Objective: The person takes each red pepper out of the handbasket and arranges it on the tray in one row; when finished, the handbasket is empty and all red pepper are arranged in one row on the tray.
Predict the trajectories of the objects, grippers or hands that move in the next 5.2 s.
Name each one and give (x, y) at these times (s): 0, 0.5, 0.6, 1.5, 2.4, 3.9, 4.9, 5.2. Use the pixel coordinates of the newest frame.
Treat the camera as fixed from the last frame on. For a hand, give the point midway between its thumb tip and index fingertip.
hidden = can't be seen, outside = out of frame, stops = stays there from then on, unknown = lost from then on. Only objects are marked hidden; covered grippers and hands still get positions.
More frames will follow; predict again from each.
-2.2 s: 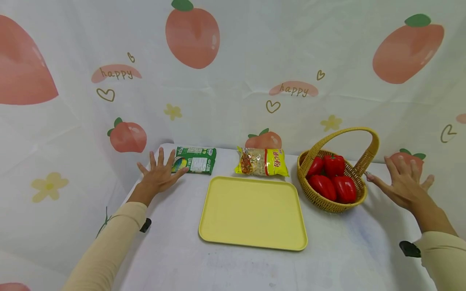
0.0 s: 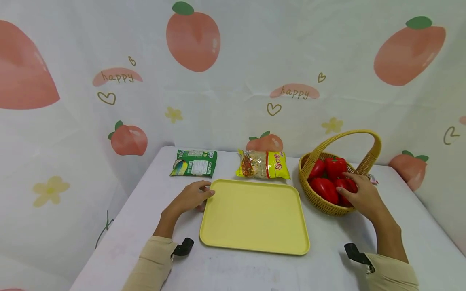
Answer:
red bell pepper: (345, 190) (345, 190) (345, 190) (349, 186) (348, 177) (273, 187) (232, 188) (225, 188)
right hand: (340, 182) (340, 185) (341, 185) (349, 183) (352, 174) (275, 187) (234, 188) (227, 187)

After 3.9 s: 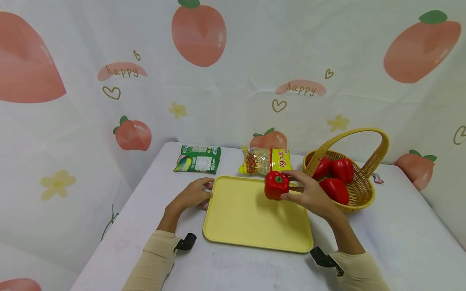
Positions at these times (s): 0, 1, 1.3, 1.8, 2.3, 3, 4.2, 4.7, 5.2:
red bell pepper: (277, 185) (236, 185) (229, 185) (225, 186) stops
right hand: (279, 185) (237, 185) (231, 184) (227, 185) (227, 186) (233, 183) (301, 168) (327, 171) (330, 175)

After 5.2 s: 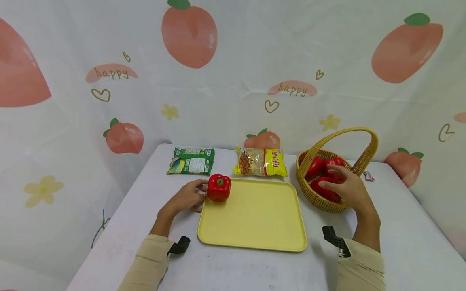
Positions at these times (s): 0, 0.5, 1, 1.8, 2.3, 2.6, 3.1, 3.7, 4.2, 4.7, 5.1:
red bell pepper: (325, 189) (325, 188) (324, 188) (331, 180) (330, 172) (321, 168) (296, 167) (270, 175) (257, 182) (250, 185) (247, 186)
right hand: (323, 174) (322, 178) (321, 180) (334, 170) (337, 164) (328, 163) (302, 165) (272, 174) (259, 180) (252, 183) (248, 186)

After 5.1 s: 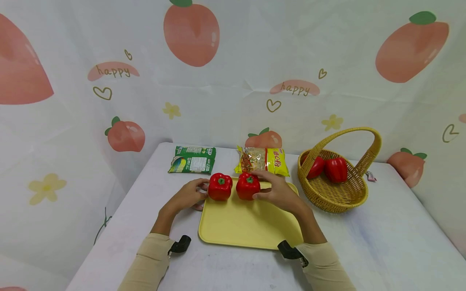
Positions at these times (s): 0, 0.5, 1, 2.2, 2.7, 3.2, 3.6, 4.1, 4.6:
right hand: (250, 185) (246, 188) (246, 188) (243, 189) (261, 180) (298, 180) (323, 173) (335, 162) (334, 157)

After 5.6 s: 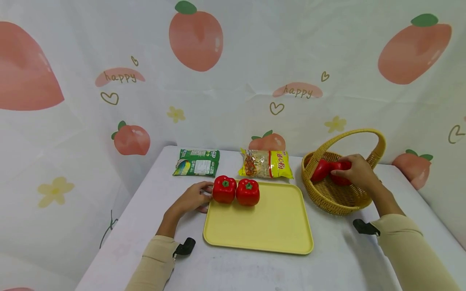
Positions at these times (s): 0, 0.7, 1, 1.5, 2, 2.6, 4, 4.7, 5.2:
red bell pepper: (341, 172) (341, 174) (344, 174) (351, 171) (347, 173) (321, 178) (278, 186) (275, 191) (273, 192)
right hand: (335, 167) (338, 171) (341, 171) (352, 169) (351, 173) (327, 179) (282, 185) (278, 190) (276, 192)

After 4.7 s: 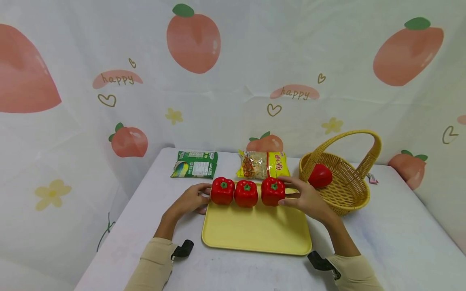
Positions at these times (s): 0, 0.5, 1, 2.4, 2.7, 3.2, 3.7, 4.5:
right hand: (276, 191) (274, 193) (274, 193) (272, 193) (276, 192) (302, 184) (327, 174) (332, 161)

